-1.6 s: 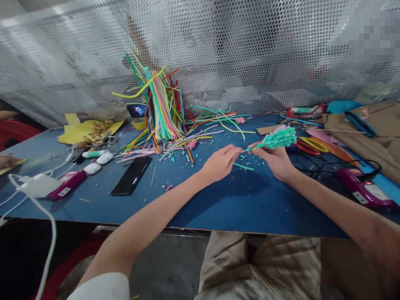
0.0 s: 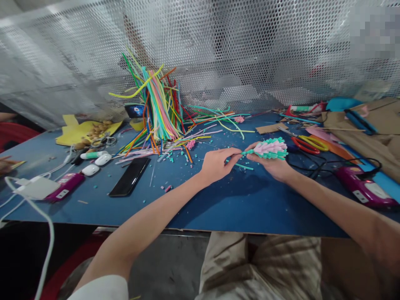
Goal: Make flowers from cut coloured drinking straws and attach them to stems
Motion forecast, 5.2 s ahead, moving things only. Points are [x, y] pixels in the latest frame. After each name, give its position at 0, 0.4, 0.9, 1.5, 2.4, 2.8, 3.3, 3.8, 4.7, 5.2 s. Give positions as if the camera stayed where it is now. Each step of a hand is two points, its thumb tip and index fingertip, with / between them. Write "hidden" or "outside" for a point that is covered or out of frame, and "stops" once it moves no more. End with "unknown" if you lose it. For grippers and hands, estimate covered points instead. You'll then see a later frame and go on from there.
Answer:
teal and pink flower on a wire stem: [269, 150] [270, 150] [270, 150] [271, 151] [259, 163] [269, 162] [239, 157] [217, 143] [224, 120] [221, 113]
left hand: [240, 157]/[241, 155] [241, 158]/[242, 156] [241, 158]/[243, 157] [242, 159]/[243, 157] [234, 151]/[238, 147] [240, 158]/[237, 137] [245, 168]/[243, 149] [217, 149]/[220, 138] [195, 127]/[217, 134] [227, 137]/[231, 138]
right hand: [248, 156]/[247, 152] [247, 155]/[247, 155] [246, 155]/[245, 156] [247, 156]/[251, 153] [253, 164]/[248, 154] [270, 151]/[261, 146] [255, 153]/[243, 149] [276, 135]/[270, 134] [288, 125]/[284, 128] [283, 125]/[279, 129]

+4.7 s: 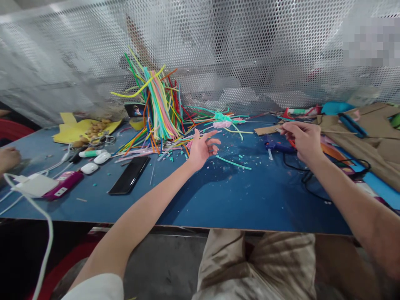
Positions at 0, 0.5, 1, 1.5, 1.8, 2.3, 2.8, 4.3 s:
teal and pink flower on a wire stem: [224, 122] [221, 115] [219, 92] [248, 86] [284, 129] [309, 117] [304, 119] [224, 100]
left hand: [195, 127]/[217, 134] [227, 138]/[230, 138] [230, 104]/[234, 102] [245, 112]/[245, 110] [263, 138]/[266, 129] [241, 131]/[242, 132] [244, 125]/[246, 125] [237, 118]/[244, 114]
right hand: [284, 127]/[281, 130] [280, 127]/[276, 131] [269, 135]/[264, 141] [262, 144]/[261, 149] [269, 137]/[271, 138] [299, 119]/[300, 122] [290, 124]/[292, 127] [256, 150]/[251, 150]

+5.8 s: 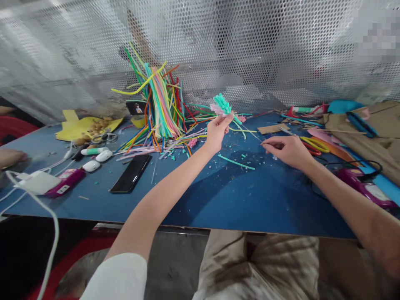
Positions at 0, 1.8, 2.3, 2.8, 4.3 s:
teal and pink flower on a wire stem: [223, 107] [209, 134] [214, 140] [214, 141] [233, 170]
left hand: [233, 114]/[235, 114] [225, 136]/[221, 139] [228, 142]/[226, 141] [229, 144]/[226, 142] [242, 168]/[246, 166]

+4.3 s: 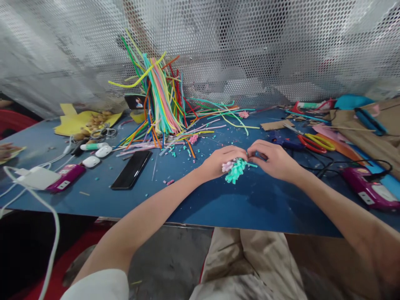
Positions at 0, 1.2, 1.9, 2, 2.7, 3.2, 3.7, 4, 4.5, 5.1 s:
teal and pink flower on a wire stem: [235, 168] [237, 173] [232, 170] [232, 170] [235, 174] [235, 175] [235, 176] [230, 164] [224, 151] [226, 156]
left hand: [244, 167]/[248, 164] [246, 172]/[251, 167] [242, 169]/[246, 162] [242, 169]/[246, 162] [240, 168]/[250, 168] [239, 167]/[250, 168] [239, 169]/[251, 170] [241, 163]/[244, 157] [239, 154]/[236, 149] [245, 160]/[245, 155]
right hand: [251, 159]/[250, 160] [255, 160]/[255, 162] [259, 159]/[259, 161] [258, 158]/[255, 158] [255, 161]/[251, 162] [255, 161]/[250, 159] [255, 162]/[252, 163] [254, 156]/[252, 150] [255, 152]/[251, 147] [252, 158]/[249, 157]

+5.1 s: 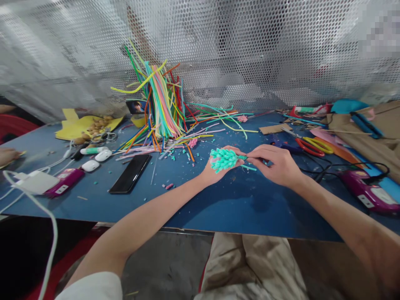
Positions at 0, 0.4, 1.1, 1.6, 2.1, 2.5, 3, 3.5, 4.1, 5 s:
teal and pink flower on a wire stem: [225, 159] [222, 148] [213, 139] [211, 138] [207, 130] [204, 127] [194, 122] [222, 103] [285, 121] [310, 114]
left hand: [244, 163]/[244, 158] [241, 157]/[240, 155] [230, 145]/[232, 150] [231, 145]/[231, 151] [224, 139]/[226, 138] [222, 139]/[226, 138] [216, 134]/[217, 136] [238, 151]/[240, 146] [241, 158]/[245, 158] [236, 153]/[236, 152]
right hand: [251, 161]/[248, 160] [258, 152]/[254, 154] [253, 154]/[245, 156] [253, 156]/[244, 157] [251, 160]/[241, 159] [250, 161]/[241, 160] [248, 162]/[246, 168] [243, 172]/[242, 177] [254, 156]/[249, 148] [274, 133]/[275, 135]

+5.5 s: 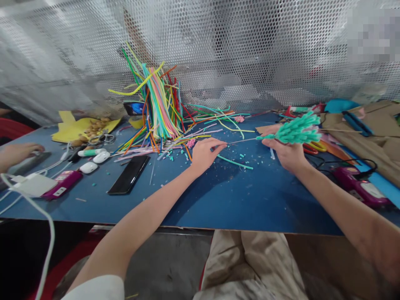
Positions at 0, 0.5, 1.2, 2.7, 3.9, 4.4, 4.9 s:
teal and pink flower on a wire stem: [295, 132] [255, 160] [234, 150] [225, 143] [208, 120] [285, 33] [347, 27]
left hand: [226, 146]/[227, 145] [227, 149]/[227, 147] [238, 162]/[232, 146] [226, 149]/[221, 136] [210, 132]/[214, 132] [221, 140]/[227, 143] [224, 143]/[229, 147]
right hand: [262, 140]/[264, 138] [263, 145]/[260, 143] [257, 148]/[256, 146] [259, 145]/[257, 143] [259, 140]/[260, 144] [275, 128]/[276, 133] [269, 133]/[270, 133]

